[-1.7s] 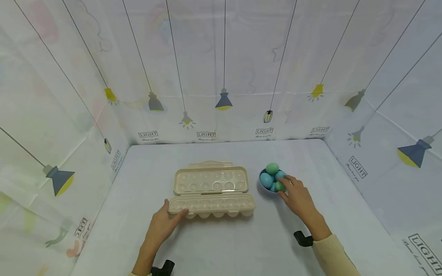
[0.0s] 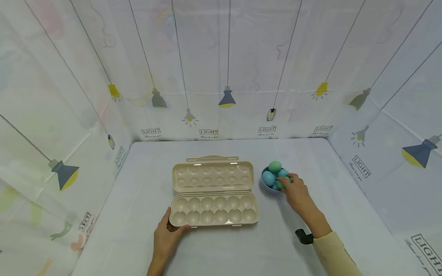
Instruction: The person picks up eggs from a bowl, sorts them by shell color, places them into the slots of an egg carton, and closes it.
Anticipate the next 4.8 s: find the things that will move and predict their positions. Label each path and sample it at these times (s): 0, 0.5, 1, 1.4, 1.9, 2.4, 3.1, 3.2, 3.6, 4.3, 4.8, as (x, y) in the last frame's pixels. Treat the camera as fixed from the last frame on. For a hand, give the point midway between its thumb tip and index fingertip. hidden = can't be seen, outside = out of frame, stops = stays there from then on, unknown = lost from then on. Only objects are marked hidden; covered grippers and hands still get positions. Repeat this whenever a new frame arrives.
green egg: (282, 183) (266, 174) (220, 179) (190, 190) (179, 199) stops
right hand: (284, 183) (268, 171) (222, 178) (194, 189) (184, 196) (184, 199) (185, 201) (185, 201) (185, 200) (187, 184) (235, 155)

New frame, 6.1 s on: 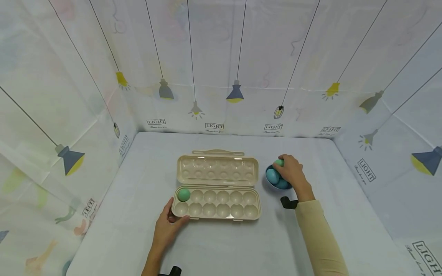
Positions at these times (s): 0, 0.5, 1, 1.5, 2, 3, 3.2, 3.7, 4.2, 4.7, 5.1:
green egg: (279, 163) (279, 164) (279, 162) (266, 158) (232, 169) (198, 190) (197, 191) (196, 194) stops
right hand: (281, 160) (281, 160) (281, 158) (267, 155) (233, 167) (201, 189) (200, 190) (199, 194) (199, 196) (199, 195) (199, 190)

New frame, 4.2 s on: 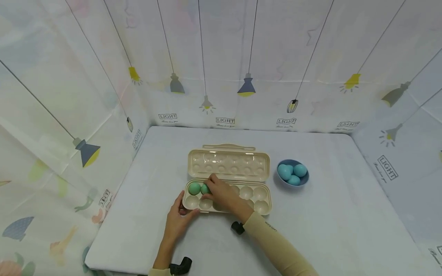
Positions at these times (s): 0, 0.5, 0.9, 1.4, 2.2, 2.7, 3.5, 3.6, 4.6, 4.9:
blue egg: (284, 172) (284, 172) (284, 172) (284, 172) (284, 172) (284, 172) (283, 170) (283, 170) (277, 164) (259, 164)
right hand: (209, 190) (209, 189) (209, 185) (216, 181) (266, 160) (284, 158) (284, 167) (284, 167) (278, 162) (261, 161)

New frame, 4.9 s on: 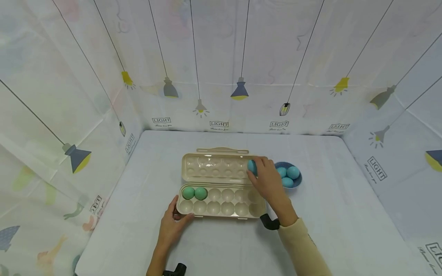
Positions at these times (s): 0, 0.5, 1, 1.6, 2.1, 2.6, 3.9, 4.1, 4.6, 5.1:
blue egg: (252, 166) (214, 186) (193, 197) (184, 204) stops
right hand: (255, 164) (217, 182) (197, 196) (189, 202) (190, 202) (189, 203) (201, 188) (211, 181) (246, 165) (293, 166)

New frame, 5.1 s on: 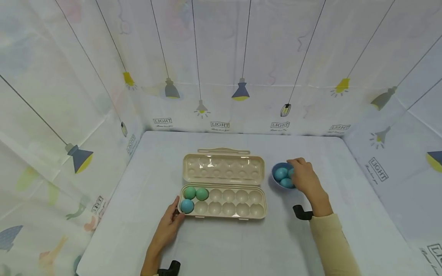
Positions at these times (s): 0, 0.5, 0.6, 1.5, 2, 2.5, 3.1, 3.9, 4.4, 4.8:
blue egg: (292, 173) (293, 174) (293, 174) (296, 175) (291, 169) (268, 169) (229, 181) (202, 202) (201, 205) (200, 206)
right hand: (294, 166) (298, 172) (298, 172) (299, 173) (294, 167) (271, 167) (233, 180) (205, 201) stops

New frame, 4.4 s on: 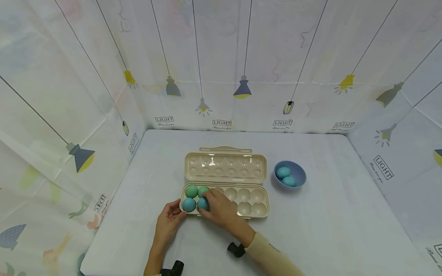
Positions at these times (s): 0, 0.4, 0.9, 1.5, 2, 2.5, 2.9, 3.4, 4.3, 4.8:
right hand: (207, 201) (207, 203) (206, 203) (213, 193) (249, 171) (282, 158) (287, 164) (284, 169) (284, 169) (285, 166)

